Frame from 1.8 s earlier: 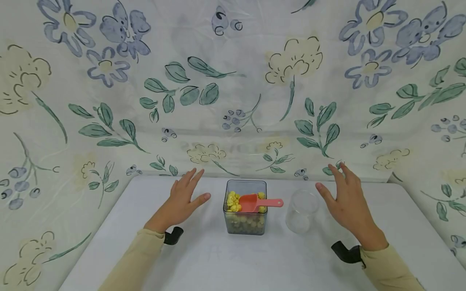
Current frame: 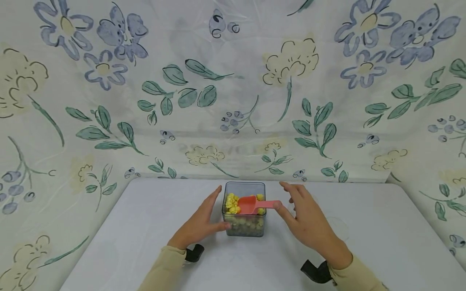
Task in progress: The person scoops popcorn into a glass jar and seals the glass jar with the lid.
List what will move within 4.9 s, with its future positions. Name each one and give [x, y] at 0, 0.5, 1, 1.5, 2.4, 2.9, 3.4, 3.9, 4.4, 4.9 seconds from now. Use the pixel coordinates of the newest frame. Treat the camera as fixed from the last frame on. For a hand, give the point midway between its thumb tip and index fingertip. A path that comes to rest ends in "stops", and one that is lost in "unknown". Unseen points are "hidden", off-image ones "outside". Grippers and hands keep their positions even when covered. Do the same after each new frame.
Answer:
pink plastic scoop: [255, 205] [256, 204] [255, 204] [256, 202] [256, 195] [253, 198] [252, 199] stops
right hand: [264, 192] [255, 201] [254, 206] [258, 199] [253, 192] [247, 196] [247, 195] [247, 201] stops

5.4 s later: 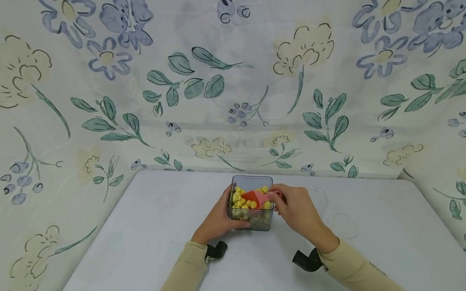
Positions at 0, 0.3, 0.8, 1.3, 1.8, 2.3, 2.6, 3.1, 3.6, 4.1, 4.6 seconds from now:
right hand: [256, 195] [259, 192] [256, 194] [253, 195] [254, 195] [254, 194] [251, 194] [254, 192] [256, 189] [263, 188] [269, 192]

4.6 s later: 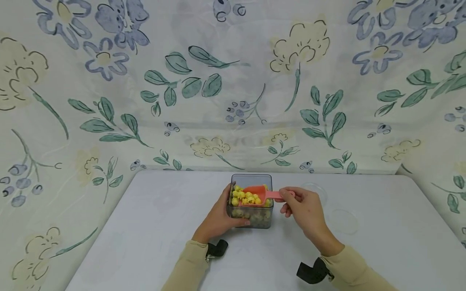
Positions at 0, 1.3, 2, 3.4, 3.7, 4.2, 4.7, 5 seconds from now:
pink plastic scoop: [262, 195] [269, 194] [273, 192] [303, 189] [311, 190] [318, 192] [325, 194] [329, 195]
right hand: [268, 189] [276, 188] [281, 187] [314, 187] [322, 189] [329, 191] [338, 193] [342, 193]

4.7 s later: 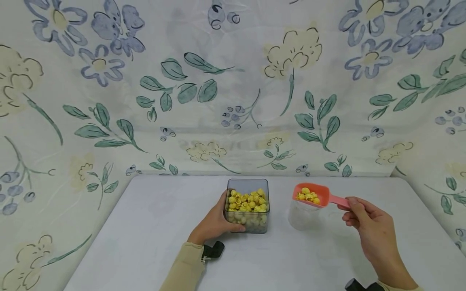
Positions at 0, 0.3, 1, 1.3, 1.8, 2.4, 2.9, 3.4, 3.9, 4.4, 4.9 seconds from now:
pink plastic scoop: [320, 197] [324, 198] [332, 202] [334, 201] [336, 201] [337, 199] [339, 196] [326, 190] [307, 185] [291, 183] [278, 182]
right hand: [333, 196] [337, 196] [344, 199] [348, 199] [350, 195] [351, 190] [352, 189] [340, 186] [319, 181] [301, 177] [282, 175]

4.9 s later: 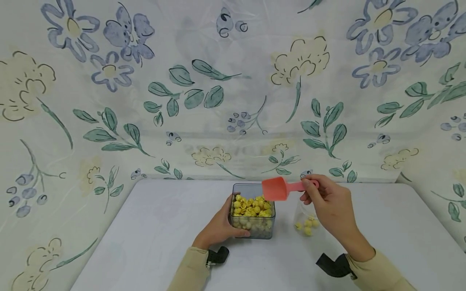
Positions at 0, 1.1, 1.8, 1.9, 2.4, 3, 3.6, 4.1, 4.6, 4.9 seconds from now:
pink plastic scoop: [284, 188] [266, 193] [260, 199] [265, 197] [266, 197] [267, 199] [265, 201] [267, 204] stops
right hand: [288, 182] [252, 192] [248, 196] [251, 193] [259, 189] [259, 190] [256, 195] [263, 193] [263, 197] [261, 198]

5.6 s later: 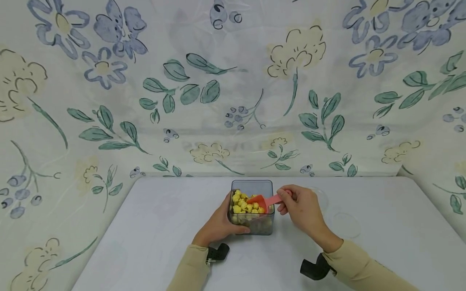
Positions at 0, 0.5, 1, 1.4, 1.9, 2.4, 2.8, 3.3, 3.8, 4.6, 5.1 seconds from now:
right hand: [265, 192] [261, 192] [260, 191] [258, 192] [258, 191] [259, 189] [256, 189] [260, 189] [263, 189] stops

